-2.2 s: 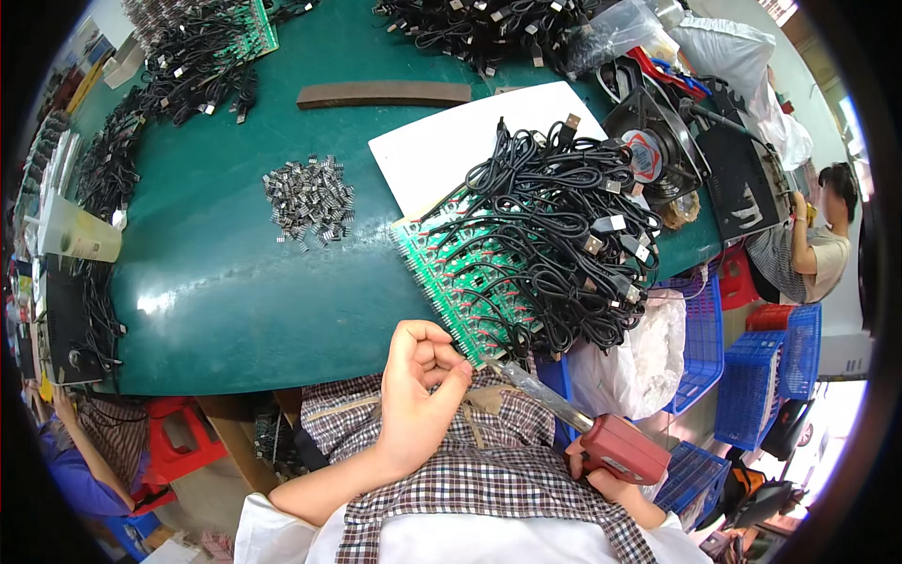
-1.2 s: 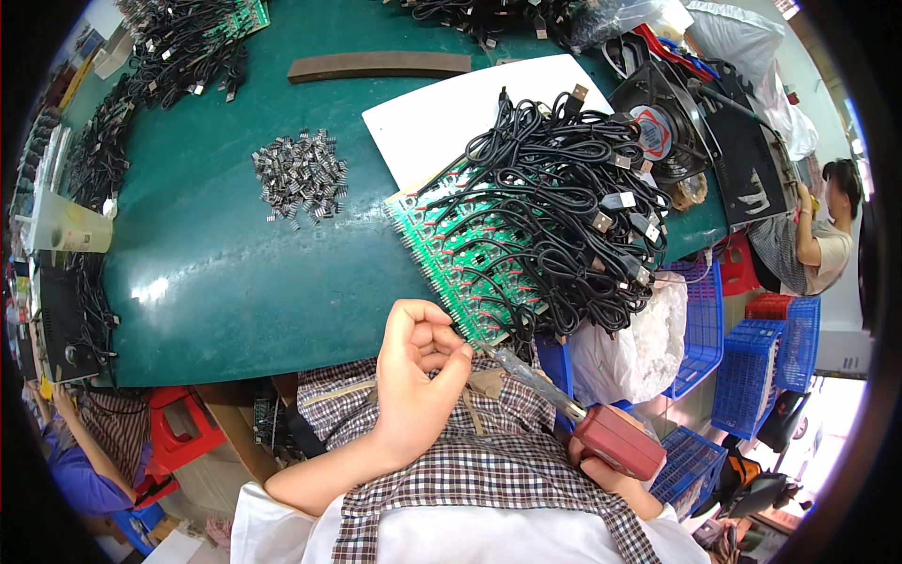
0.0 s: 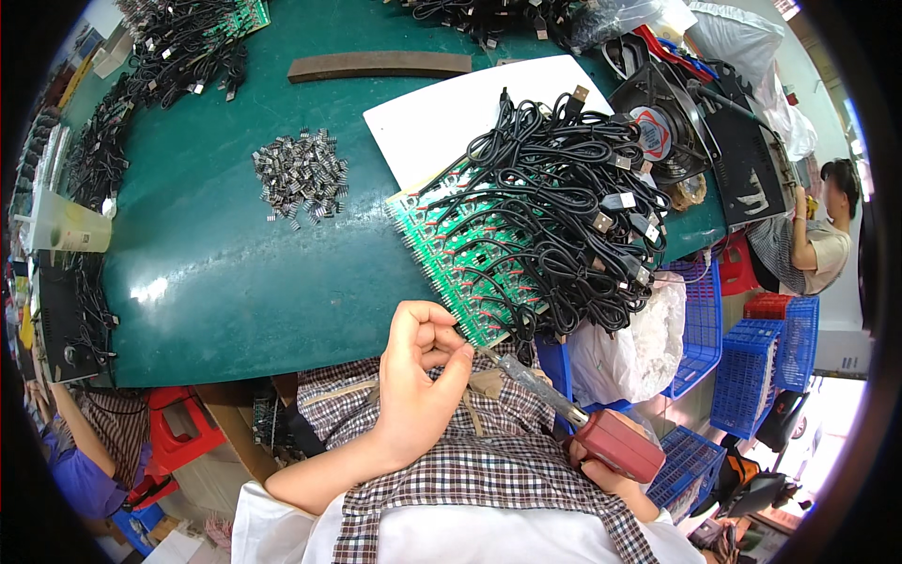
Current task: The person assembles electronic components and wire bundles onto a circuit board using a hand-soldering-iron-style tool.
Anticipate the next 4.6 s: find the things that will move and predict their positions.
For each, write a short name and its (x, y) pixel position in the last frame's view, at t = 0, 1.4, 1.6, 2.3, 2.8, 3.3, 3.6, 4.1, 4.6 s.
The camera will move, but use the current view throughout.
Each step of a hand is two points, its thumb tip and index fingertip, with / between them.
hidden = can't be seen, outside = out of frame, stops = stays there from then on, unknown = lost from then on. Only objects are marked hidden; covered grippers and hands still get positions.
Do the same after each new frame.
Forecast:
red soldering gun: (605, 439) (586, 135) (599, 144) (595, 137) (612, 134) (613, 110) (617, 107) (624, 111) (634, 127)
green circuit board with black USB cables: (519, 247) (479, 259) (480, 265) (446, 302) (240, 473) (244, 448) (241, 416) (288, 418) (278, 412)
right hand: (571, 469)/(590, 417) (619, 132)/(554, 109) (623, 140)/(555, 119) (631, 140)/(561, 112) (652, 136)/(600, 119) (650, 125)/(601, 96) (651, 130)/(604, 100) (660, 129)/(611, 102) (666, 141)/(616, 111)

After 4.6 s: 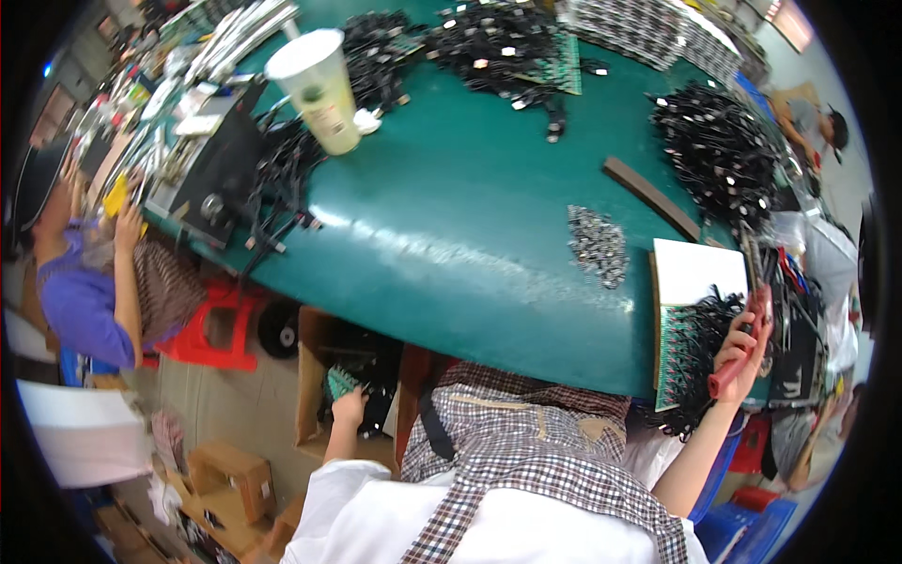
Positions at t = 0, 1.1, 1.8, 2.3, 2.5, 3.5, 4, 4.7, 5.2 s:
red soldering gun: (757, 313) (748, 304) (732, 308) (771, 365) (725, 421) (682, 435) (673, 446) stops
green circuit board with black USB cables: (348, 385) (330, 426) hidden hidden hidden hidden hidden hidden hidden
small metal-pinned component: hidden hidden hidden (626, 327) (654, 309) stops
left hand: (362, 397)/(355, 394) (561, 268)/(558, 252) (544, 262)/(543, 257) (610, 326)/(612, 316) (638, 315)/(638, 296) stops
right hand: (767, 327)/(753, 301) (753, 317)/(743, 304) (738, 319)/(720, 298) (769, 386)/(759, 352) (706, 442)/(707, 409) (650, 450)/(656, 428) (641, 460)/(651, 432) (642, 456)/(657, 428) (646, 455)/(657, 429)

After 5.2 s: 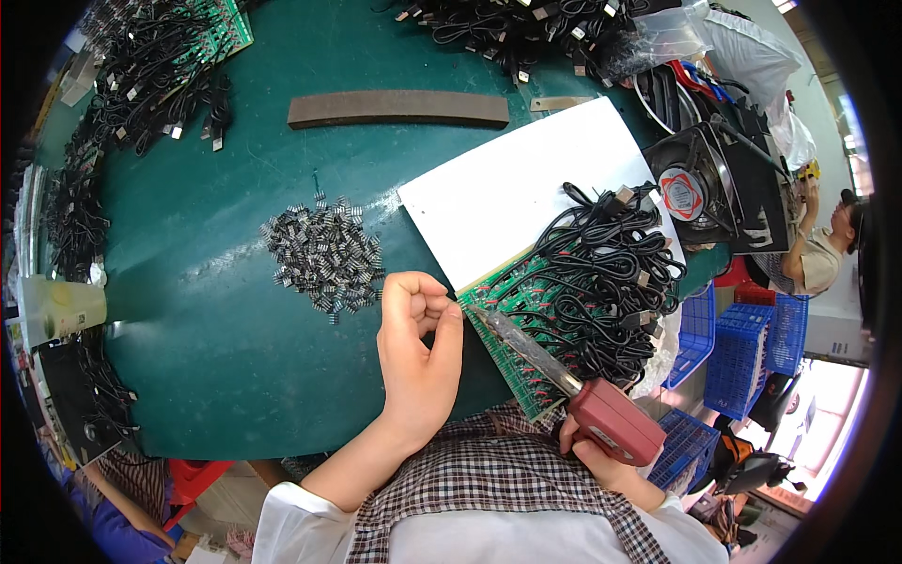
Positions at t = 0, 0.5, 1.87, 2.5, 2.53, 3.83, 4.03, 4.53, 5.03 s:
red soldering gun: (603, 413) (614, 413) (617, 417) (635, 413) (634, 415) (608, 419) (607, 419) (605, 422) (615, 423)
left hand: (449, 304)/(437, 293) (375, 322)/(353, 299) (449, 329)/(443, 306) (459, 359)/(466, 343) (450, 349)/(447, 325) (460, 323)/(440, 297) (459, 323)/(439, 298) (457, 321)/(440, 300) (443, 325)/(419, 291)
right hand: (562, 448)/(573, 398) (574, 448)/(582, 387) (587, 452)/(583, 398) (607, 453)/(594, 398) (603, 456)/(594, 398) (557, 449)/(565, 417) (559, 450)/(578, 402) (555, 456)/(577, 402) (564, 457)/(576, 408)

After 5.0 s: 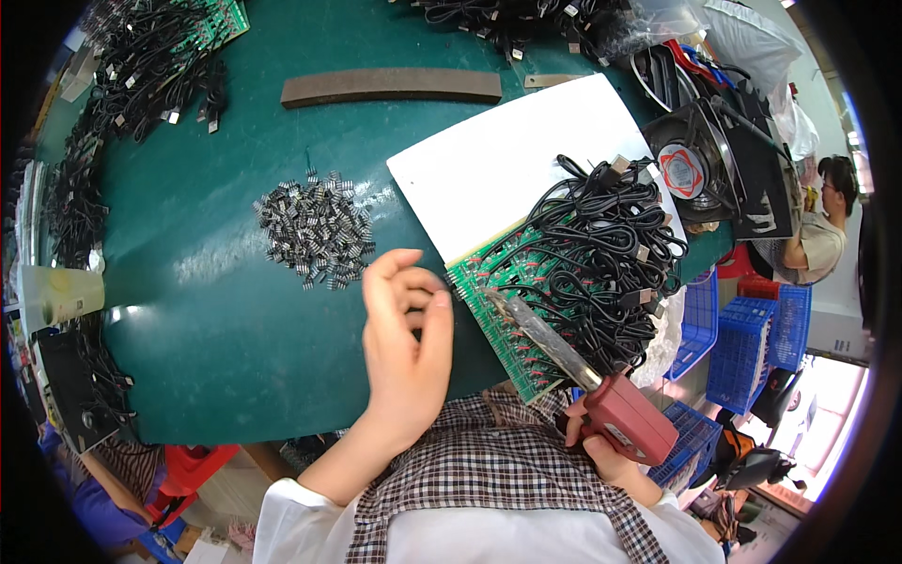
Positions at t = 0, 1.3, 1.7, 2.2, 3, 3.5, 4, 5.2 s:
red soldering gun: (617, 410) (616, 412) (609, 419) (605, 421) (609, 422) (607, 427) (620, 420) (609, 423)
small metal-pinned component: hidden hidden hidden hidden hidden hidden (356, 300) (474, 325)
left hand: (438, 300)/(413, 265) (459, 316)/(440, 278) (460, 315)/(439, 276) (462, 312)/(438, 281) (444, 309)/(421, 273) (340, 289)/(334, 282) (345, 315)/(347, 301) (468, 327)/(460, 299)

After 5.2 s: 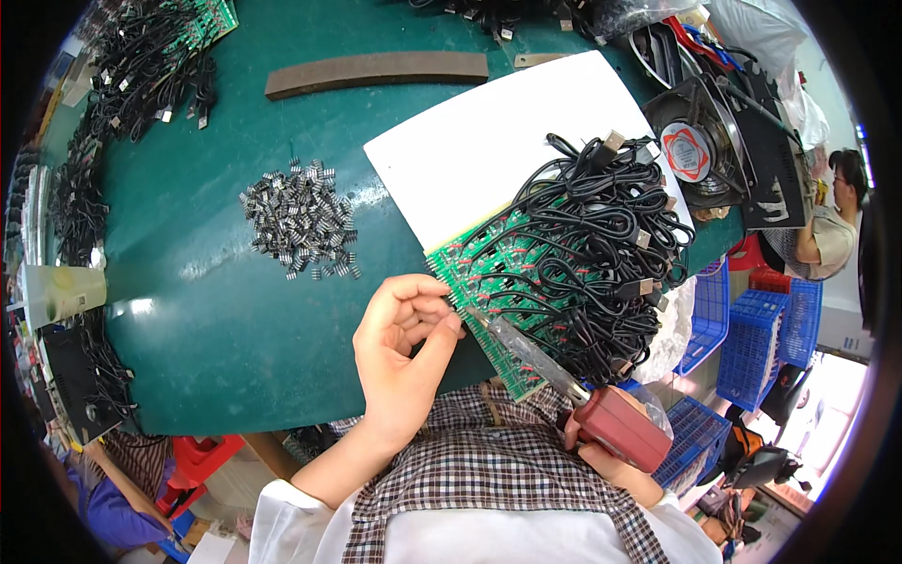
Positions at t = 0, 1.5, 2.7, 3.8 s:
small metal-pinned component: hidden (355, 271) (472, 336) (470, 333)
left hand: (452, 319)/(442, 288) (361, 295)/(348, 267) (463, 335)/(446, 297) (462, 335)/(442, 302)

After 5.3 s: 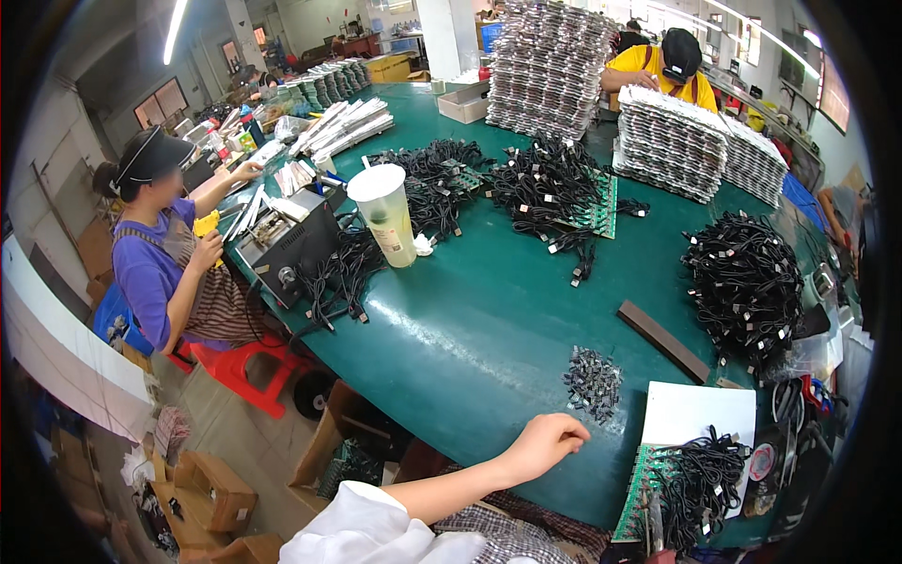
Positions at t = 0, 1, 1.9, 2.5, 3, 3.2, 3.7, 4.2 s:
red soldering gun: (655, 533) outside outside outside outside outside stops
small metal-pinned component: hidden hidden hidden hidden hidden hidden (562, 407) (604, 504)
left hand: (577, 439)/(583, 433) (608, 497)/(607, 484) (604, 499)/(609, 486) (605, 498)/(606, 489) (594, 468)/(597, 453) (564, 416)/(572, 395) (557, 409)/(553, 404) (600, 502)/(607, 491)
right hand: (601, 501)/(605, 476) outside outside outside outside outside stops

